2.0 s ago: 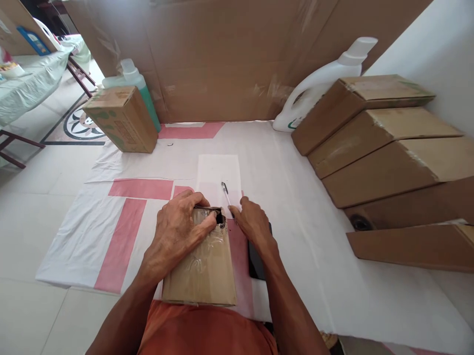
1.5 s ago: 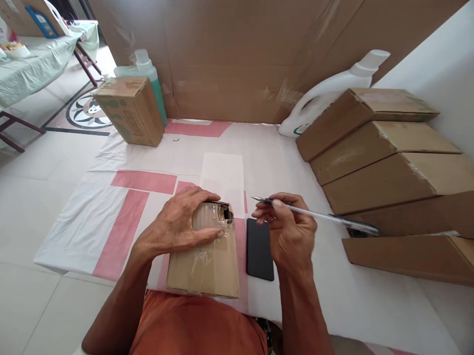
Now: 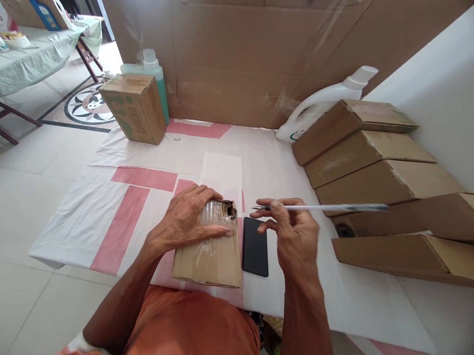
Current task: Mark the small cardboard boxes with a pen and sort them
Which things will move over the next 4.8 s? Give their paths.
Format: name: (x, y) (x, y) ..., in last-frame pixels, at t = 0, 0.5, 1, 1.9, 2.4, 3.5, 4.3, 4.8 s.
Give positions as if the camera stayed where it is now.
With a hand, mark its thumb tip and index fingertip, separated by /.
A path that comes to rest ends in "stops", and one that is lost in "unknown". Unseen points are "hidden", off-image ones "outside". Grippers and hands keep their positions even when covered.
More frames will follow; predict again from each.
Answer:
taped cardboard box with a torn corner: (208, 247) (211, 247) (211, 248) (210, 250) (194, 257) (209, 250) (198, 241) (191, 235)
clear pen with black grip: (320, 208) (238, 202) (238, 212) stops
black smartphone: (255, 247) (255, 247) (259, 247) hidden (265, 276) (272, 249) (265, 250) (265, 250)
left hand: (232, 230)/(223, 203) (228, 227)/(222, 201) (228, 226)/(223, 201) (228, 227)/(222, 201) (215, 213)/(214, 212) (227, 227)/(221, 201) unknown
right hand: (263, 199)/(263, 207) (232, 217)/(234, 218) (250, 252)/(265, 253) (313, 280)/(287, 262) (272, 232)/(214, 261) (283, 236)/(278, 258) (263, 252)/(274, 246) (213, 233)/(207, 214)

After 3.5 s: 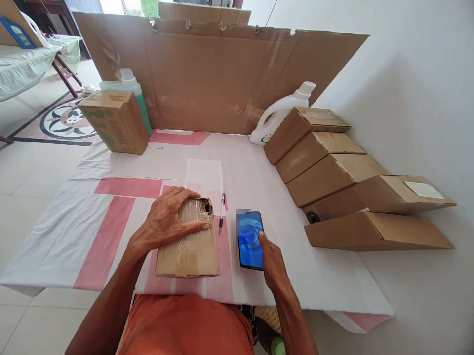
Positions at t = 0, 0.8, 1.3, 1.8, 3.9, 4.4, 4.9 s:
taped cardboard box with a torn corner: (188, 242) (180, 233) (175, 228) (120, 206) (106, 142) stops
flat cardboard box with a dark ring mark: (376, 231) (376, 231) (376, 231) (376, 231) (376, 231) (376, 231) (444, 235)
right hand: (259, 227)/(258, 248) (245, 245)/(256, 239) (194, 229)/(190, 214) (158, 209)/(146, 225) unknown

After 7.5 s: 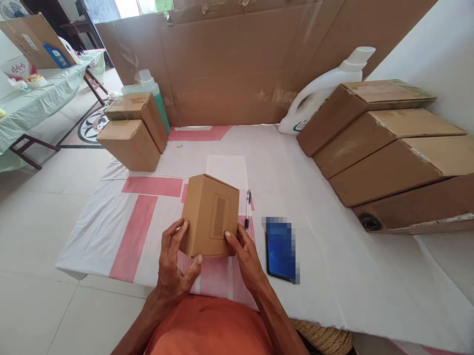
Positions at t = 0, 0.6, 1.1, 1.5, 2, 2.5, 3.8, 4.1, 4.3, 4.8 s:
flat cardboard box with a dark ring mark: (211, 216) (237, 257) (213, 219) (212, 211) (205, 219) (224, 257) (222, 257) (222, 254) (226, 252) (226, 252)
left hand: (199, 251)/(188, 222) (239, 323)/(247, 315) (204, 243)/(195, 213) (182, 217)/(181, 198) (178, 209)/(183, 202) (203, 248)/(201, 230) (208, 222)/(209, 211) unknown
right hand: (227, 229)/(225, 215) (250, 235)/(236, 225) (249, 241)/(236, 216) (227, 229)/(238, 198) (226, 227)/(218, 217) (242, 240)/(252, 221) (220, 223)/(230, 212) (219, 223)/(232, 211) (235, 218)/(247, 206) (253, 210)/(256, 212)

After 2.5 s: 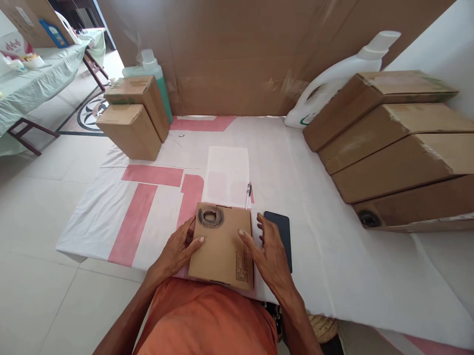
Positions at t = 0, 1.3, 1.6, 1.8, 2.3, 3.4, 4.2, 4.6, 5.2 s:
clear pen with black grip: (248, 195) (248, 195) (248, 195) (248, 195) (248, 195) (242, 224) (265, 231) (255, 210) (254, 184)
flat cardboard box with a dark ring mark: (222, 246) (220, 245) (220, 242) (225, 241) (225, 241) (229, 245) (232, 245) stops
left hand: (201, 236)/(200, 220) (208, 212)/(208, 201) unknown
right hand: (241, 230)/(251, 213) (219, 214)/(230, 204) (218, 213)/(232, 202) (235, 209)/(248, 198) (253, 203)/(256, 205) (230, 216)/(225, 216) (241, 220)/(244, 230) (239, 200)/(239, 201) (248, 185)/(253, 189)

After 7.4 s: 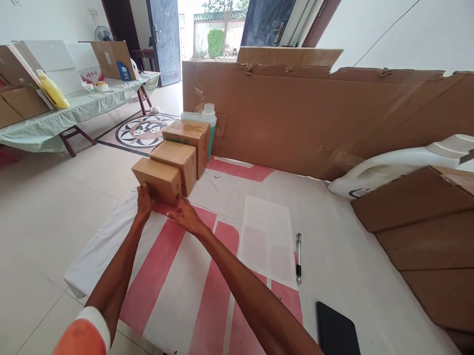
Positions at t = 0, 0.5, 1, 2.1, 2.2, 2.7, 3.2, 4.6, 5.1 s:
cardboard box with a white numbered label: outside outside outside (266, 282) (239, 275) (258, 266) (258, 284) (281, 293) outside
left hand: (150, 182)/(152, 182) (181, 217)/(171, 205) outside/(463, 330) unknown
right hand: (165, 213)/(175, 192) (302, 280)/(294, 264) outside (292, 314)/(283, 277) (270, 307)/(261, 276) (267, 303)/(256, 304) (278, 326)/(278, 290) (359, 321)/(292, 266) (360, 317)/(316, 285)

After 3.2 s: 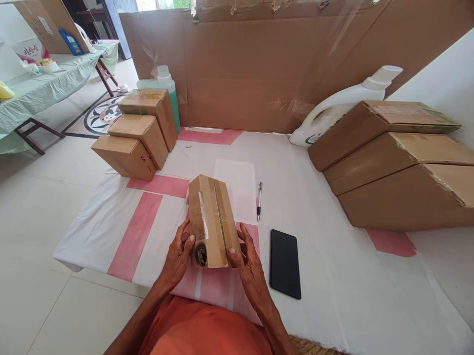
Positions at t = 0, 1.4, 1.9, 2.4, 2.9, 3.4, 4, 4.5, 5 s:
cardboard box with a white numbered label: (212, 221) (218, 217) (243, 267) (231, 286) (230, 278) (225, 273) stops
left hand: (193, 232)/(192, 221) (240, 235)/(225, 192) (250, 247)/(231, 212) (228, 220)/(228, 206) (230, 212)/(233, 213) (222, 208)/(223, 207) (230, 210)/(232, 205) (233, 214)/(233, 208) (235, 221)/(233, 208)
right hand: (231, 247)/(237, 226) (283, 227)/(244, 205) (270, 218)/(252, 209) (235, 220)/(237, 210) (233, 214)/(234, 214) (229, 210)/(231, 212) (245, 205)/(243, 202) (268, 209)/(269, 212) (260, 212)/(263, 214)

